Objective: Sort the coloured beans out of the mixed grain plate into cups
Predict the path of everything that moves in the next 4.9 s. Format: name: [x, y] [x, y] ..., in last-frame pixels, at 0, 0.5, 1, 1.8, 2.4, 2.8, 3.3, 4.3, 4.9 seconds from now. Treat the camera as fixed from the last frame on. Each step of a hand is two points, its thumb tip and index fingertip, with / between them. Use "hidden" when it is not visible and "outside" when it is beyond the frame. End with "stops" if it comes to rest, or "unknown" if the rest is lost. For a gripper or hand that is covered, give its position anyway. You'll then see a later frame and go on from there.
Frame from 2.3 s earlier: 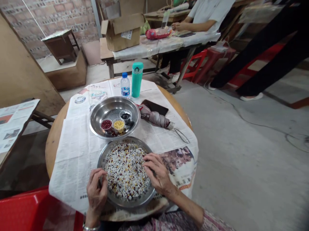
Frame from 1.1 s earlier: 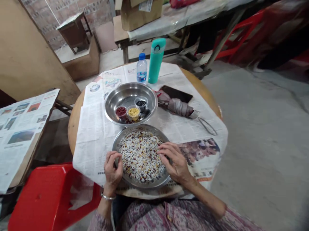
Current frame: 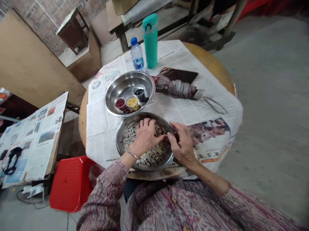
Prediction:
mixed grains and beans: [146, 144] [147, 142] [146, 143] [146, 142] [146, 143] [146, 143] [140, 144] [144, 144] [145, 145]
left hand: [163, 134]/[155, 123] [142, 146]/[145, 147] [154, 138]/[156, 132] [149, 157]/[153, 142] [135, 134]/[137, 133] [144, 143]/[147, 137] [159, 152]/[162, 142] [141, 154]/[144, 151] [148, 157]/[150, 150]
right hand: [169, 134]/[168, 123] [170, 134]/[166, 125] [169, 134]/[166, 126] [170, 134]/[166, 127] [169, 134]/[165, 127] [169, 134]/[165, 126] [169, 132]/[164, 126] [168, 134]/[164, 128] [168, 134]/[165, 129]

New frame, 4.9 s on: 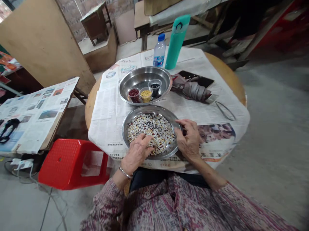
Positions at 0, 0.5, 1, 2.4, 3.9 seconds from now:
left hand: [150, 146]/[154, 140] [148, 124]/[147, 122] [159, 134]/[163, 133] [150, 147]/[148, 136] [133, 133]/[136, 134]

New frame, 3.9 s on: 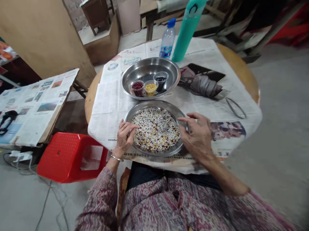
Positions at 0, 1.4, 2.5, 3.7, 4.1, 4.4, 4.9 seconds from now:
left hand: [135, 128]/[138, 129] [135, 130]/[137, 131] [134, 131]/[137, 129] [131, 129]/[136, 123] stops
right hand: [181, 124]/[177, 120] [154, 137]/[151, 131] [146, 137]/[140, 139] unknown

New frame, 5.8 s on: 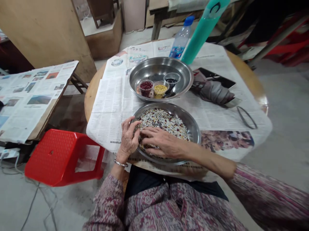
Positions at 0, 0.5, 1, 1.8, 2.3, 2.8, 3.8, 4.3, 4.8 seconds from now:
right hand: [148, 148]/[144, 145] [149, 122]/[146, 116] [175, 134]/[171, 131] [155, 123]/[149, 121] [157, 146]/[153, 147] [166, 144]/[165, 149] [161, 140]/[156, 143] [151, 141]/[146, 143] [147, 124]/[142, 119]

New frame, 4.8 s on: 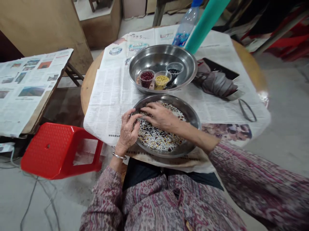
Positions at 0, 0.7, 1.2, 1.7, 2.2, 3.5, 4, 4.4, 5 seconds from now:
left hand: [137, 122]/[142, 117] [138, 122]/[142, 117] [137, 121]/[142, 117] [137, 120]/[142, 116] [137, 120]/[142, 116] [155, 120]/[159, 114] [151, 137]/[158, 137] [145, 134]/[148, 125] [153, 135]/[158, 129]
right hand: [145, 116]/[140, 112] [164, 143]/[156, 146] [153, 127]/[148, 123] [160, 117]/[154, 119] [153, 137]/[150, 140] [165, 120]/[160, 114] [165, 138]/[156, 134] [171, 132]/[165, 126] [164, 133]/[157, 131]

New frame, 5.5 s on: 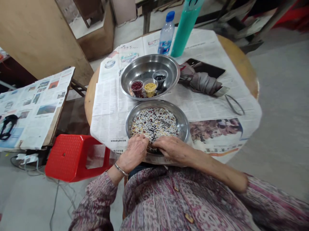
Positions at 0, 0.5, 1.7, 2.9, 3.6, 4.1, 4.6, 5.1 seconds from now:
left hand: [144, 146]/[147, 148] [151, 129]/[150, 127] [160, 135]/[160, 121] [171, 131]/[173, 116] [148, 143]/[150, 135] [154, 119]/[161, 118] [153, 145]/[150, 131] [160, 120]/[164, 115]
right hand: [160, 147]/[153, 149] [167, 131]/[162, 133] [175, 129]/[169, 127] [177, 131]/[172, 126] [178, 128]/[174, 124] stops

